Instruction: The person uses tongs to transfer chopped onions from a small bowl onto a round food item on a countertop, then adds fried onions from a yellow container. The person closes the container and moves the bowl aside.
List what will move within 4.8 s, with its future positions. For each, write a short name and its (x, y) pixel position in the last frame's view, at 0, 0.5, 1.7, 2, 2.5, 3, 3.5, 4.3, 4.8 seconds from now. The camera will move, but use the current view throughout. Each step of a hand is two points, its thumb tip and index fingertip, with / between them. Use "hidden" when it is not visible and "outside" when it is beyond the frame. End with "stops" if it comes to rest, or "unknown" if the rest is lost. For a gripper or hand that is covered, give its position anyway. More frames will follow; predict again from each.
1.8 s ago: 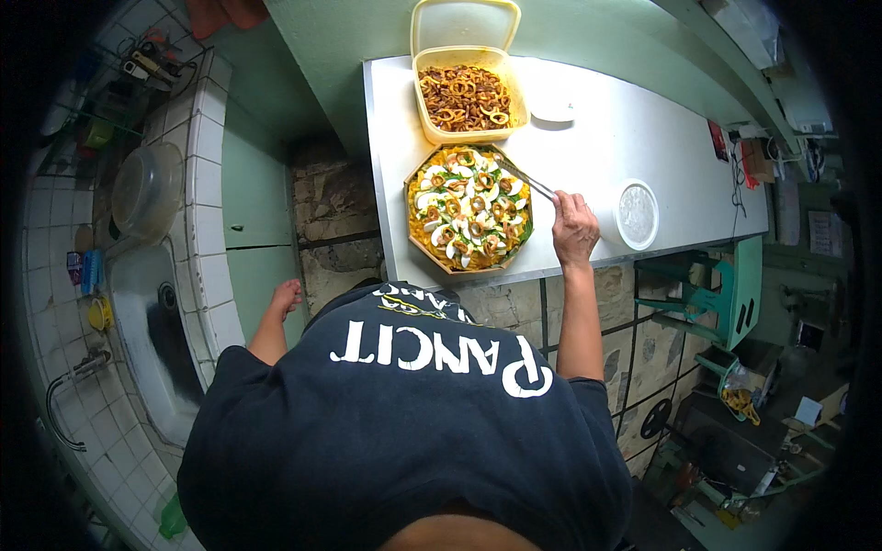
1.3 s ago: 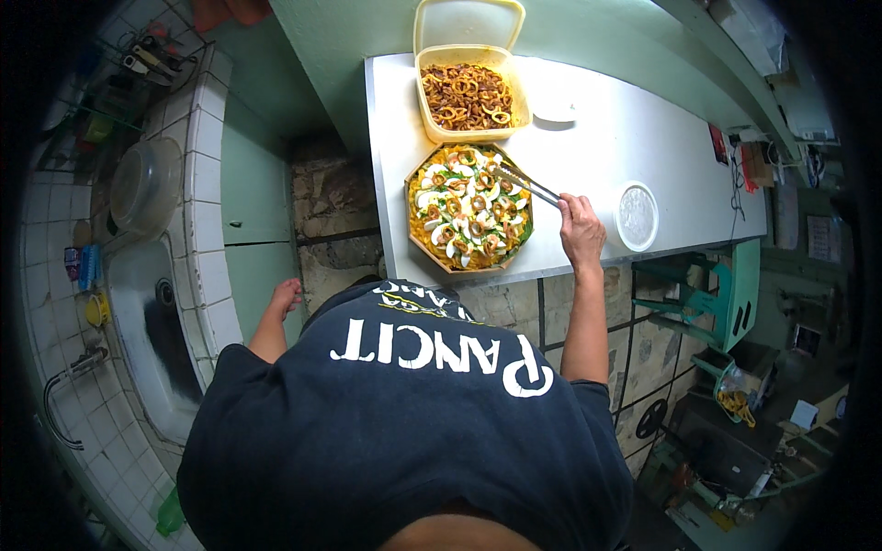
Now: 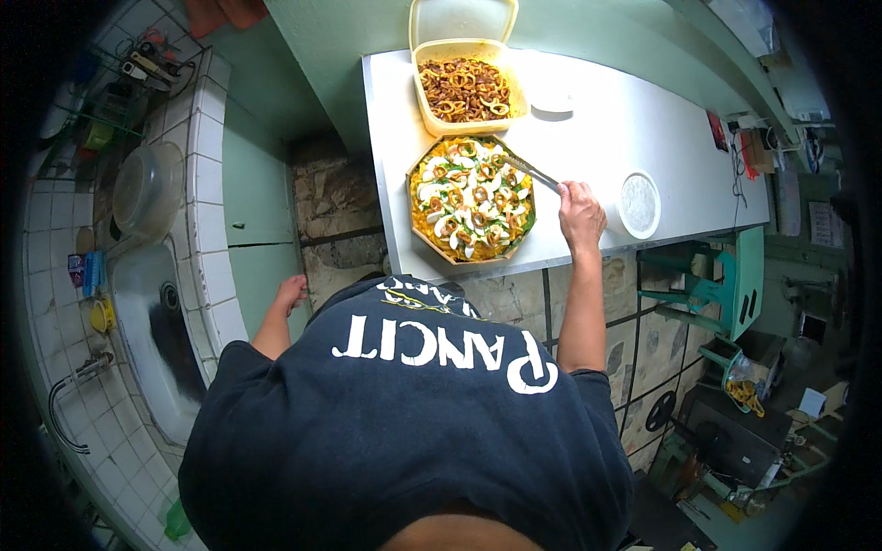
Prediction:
metal tongs: (537, 175) (524, 190) (527, 259) (505, 220) (577, 212) (592, 178) (576, 119) (335, 237) (335, 237)
translucent yellow-rimmed lid: (463, 19) (463, 19) (462, 19) (450, 30) (460, 71) (455, 79) (440, 78) stops
small white dish: (553, 96) (553, 96) (553, 96) (553, 96) (553, 96) (553, 96) (544, 95) (519, 84) (519, 84)
round white lidded tub: (634, 205) (634, 205) (634, 205) (634, 205) (634, 205) (634, 205) (634, 205) (634, 205) (680, 195)
left hand: (304, 278)/(306, 275) (312, 257)/(314, 254) outside outside (447, 111)/(451, 103) (454, 127)/(460, 119) (534, 96)/(531, 89) (539, 100)/(550, 74) (361, 189)/(358, 195)
right hand: (565, 186)/(565, 188) (555, 200)/(555, 203) (559, 285)/(560, 282) (538, 244)/(541, 238) (599, 244)/(598, 241) (627, 205)/(623, 201) (601, 153)/(606, 134) (574, 160)/(579, 138) (653, 202)/(662, 173)

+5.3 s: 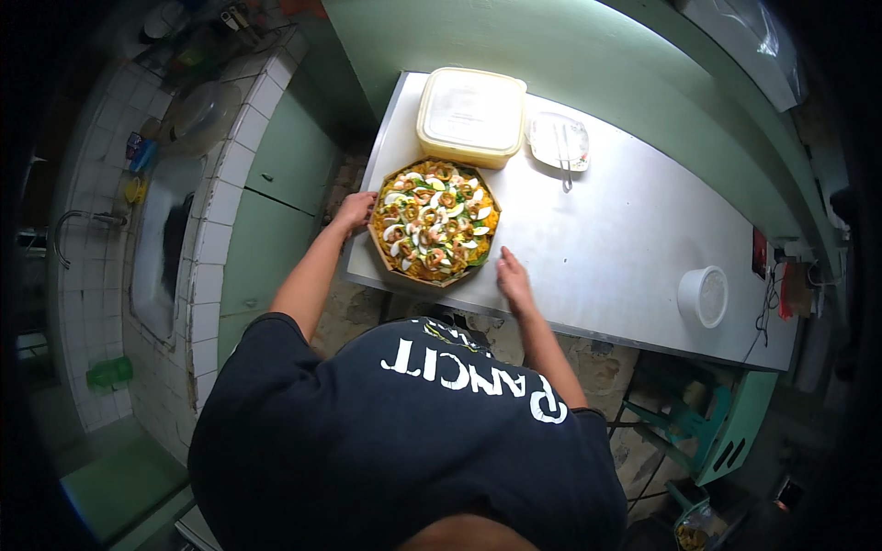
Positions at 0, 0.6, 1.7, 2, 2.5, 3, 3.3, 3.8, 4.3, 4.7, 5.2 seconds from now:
yellow plastic container: (469, 132) (469, 132) (469, 132) (469, 132) (469, 132) (286, 175) (258, 183) stops
translucent yellow-rimmed lid: (471, 112) (471, 112) (471, 112) (471, 112) (471, 112) (295, 162) (260, 172) (240, 185) stops
small white dish: (558, 142) (558, 142) (558, 142) (558, 142) (558, 142) (376, 173) (329, 179) (313, 189) stops
left hand: (373, 196)/(380, 197) (381, 198)/(394, 198) (411, 279)/(416, 257) (406, 288)/(413, 261) (221, 180)/(220, 172) (246, 169)/(249, 164) (224, 166)/(219, 156) (365, 187)/(387, 191) (363, 202)/(384, 201) (350, 277)/(356, 258) (432, 451)/(429, 449)
right hand: (505, 257)/(509, 248) (520, 241)/(494, 246) (515, 210)/(523, 206) (504, 230)/(507, 219) (370, 209)/(382, 196) (367, 205)/(369, 195) (340, 209)/(346, 202) (521, 245)/(510, 234) (506, 248)/(504, 238) (442, 380)/(453, 375) (423, 488)/(426, 485)

